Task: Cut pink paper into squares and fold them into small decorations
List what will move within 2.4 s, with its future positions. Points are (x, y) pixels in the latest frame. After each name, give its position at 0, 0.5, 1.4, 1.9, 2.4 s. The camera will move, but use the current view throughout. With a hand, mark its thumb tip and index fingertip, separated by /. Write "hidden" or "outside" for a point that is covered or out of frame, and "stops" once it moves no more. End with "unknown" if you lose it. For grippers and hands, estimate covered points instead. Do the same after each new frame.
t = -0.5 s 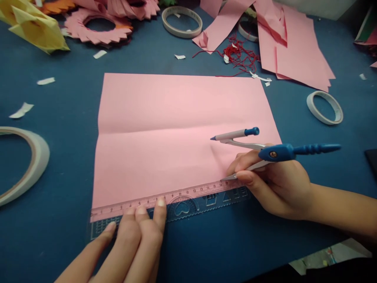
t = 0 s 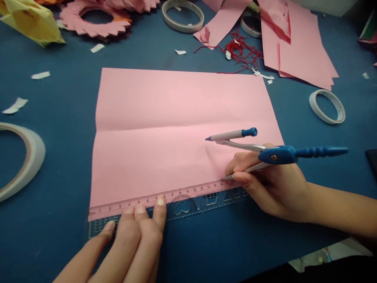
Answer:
blue and silver drawing compass: (264, 153) (284, 135) (320, 130) (312, 140) (298, 137)
right hand: (235, 176)/(236, 183) (256, 162)/(256, 168) (275, 154)/(274, 154) (268, 156)/(267, 163) (261, 156)/(261, 166)

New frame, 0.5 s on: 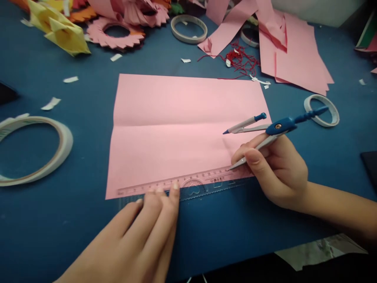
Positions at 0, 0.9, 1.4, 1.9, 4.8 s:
blue and silver drawing compass: (268, 130) (301, 128) (293, 136) (282, 133) (310, 147)
right hand: (246, 154)/(245, 158) (265, 149)/(264, 149) (259, 150)/(257, 156) (253, 151)/(253, 159) (272, 165)/(278, 164)

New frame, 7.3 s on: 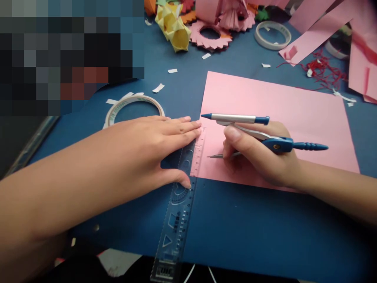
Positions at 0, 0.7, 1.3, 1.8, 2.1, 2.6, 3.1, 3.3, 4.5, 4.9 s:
blue and silver drawing compass: (259, 137) (258, 138) (257, 139) (257, 139) (257, 139) (257, 139) (247, 109) (242, 95) (243, 98) (244, 100)
left hand: (192, 182)/(213, 131) (192, 178)/(208, 132) (187, 171)/(199, 131) unknown
right hand: (220, 132)/(226, 161) (221, 131)/(221, 158) (219, 129)/(208, 146) (219, 131)/(214, 153) (218, 130)/(220, 158) (217, 131)/(222, 159) (208, 121)/(217, 131) (213, 110)/(219, 123) (212, 114)/(219, 129) (209, 118)/(217, 129)

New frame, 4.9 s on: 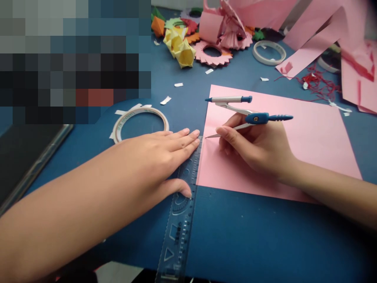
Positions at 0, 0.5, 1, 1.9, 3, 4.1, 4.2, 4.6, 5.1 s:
clear plastic ruler: (181, 203) (184, 213) stops
blue and silver drawing compass: (246, 115) (269, 101) (295, 163) (282, 152) stops
left hand: (196, 185)/(204, 143) (222, 155)/(222, 123) unknown
right hand: (215, 131)/(221, 139) (254, 109)/(241, 127) (297, 159)/(278, 149) (376, 220)/(329, 187) (368, 207)/(333, 177) outside/(337, 196) outside/(337, 195) (369, 214)/(334, 195) (364, 215)/(334, 195)

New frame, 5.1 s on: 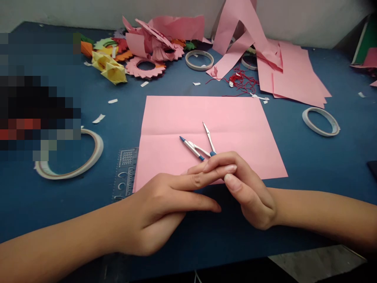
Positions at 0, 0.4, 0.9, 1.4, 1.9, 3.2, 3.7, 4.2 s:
left hand: (185, 201)/(226, 211) (186, 201)/(230, 211) (193, 200)/(227, 215) (185, 200)/(222, 202) (187, 201)/(220, 201) (188, 162)/(195, 142) (186, 162)/(198, 148) (188, 164)/(198, 153)
right hand: (225, 182)/(206, 172) (223, 179)/(204, 171) (223, 175)/(205, 170) (224, 181)/(205, 172) (224, 187)/(205, 175) (207, 165)/(200, 160) (202, 167)/(194, 164) (202, 169)/(195, 165)

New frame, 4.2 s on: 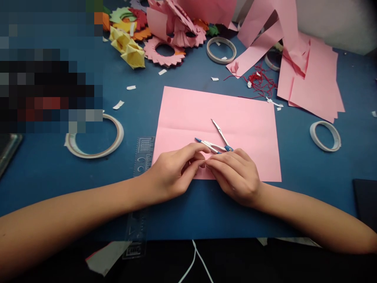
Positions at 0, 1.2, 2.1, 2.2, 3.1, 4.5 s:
left hand: (200, 162)/(210, 154) (197, 164)/(206, 167) (207, 183)/(213, 184) (207, 182)/(213, 184) (213, 192)/(212, 200) (212, 191)/(210, 200)
right hand: (211, 167)/(206, 164) (204, 187)/(216, 190) (204, 194)/(217, 200) stops

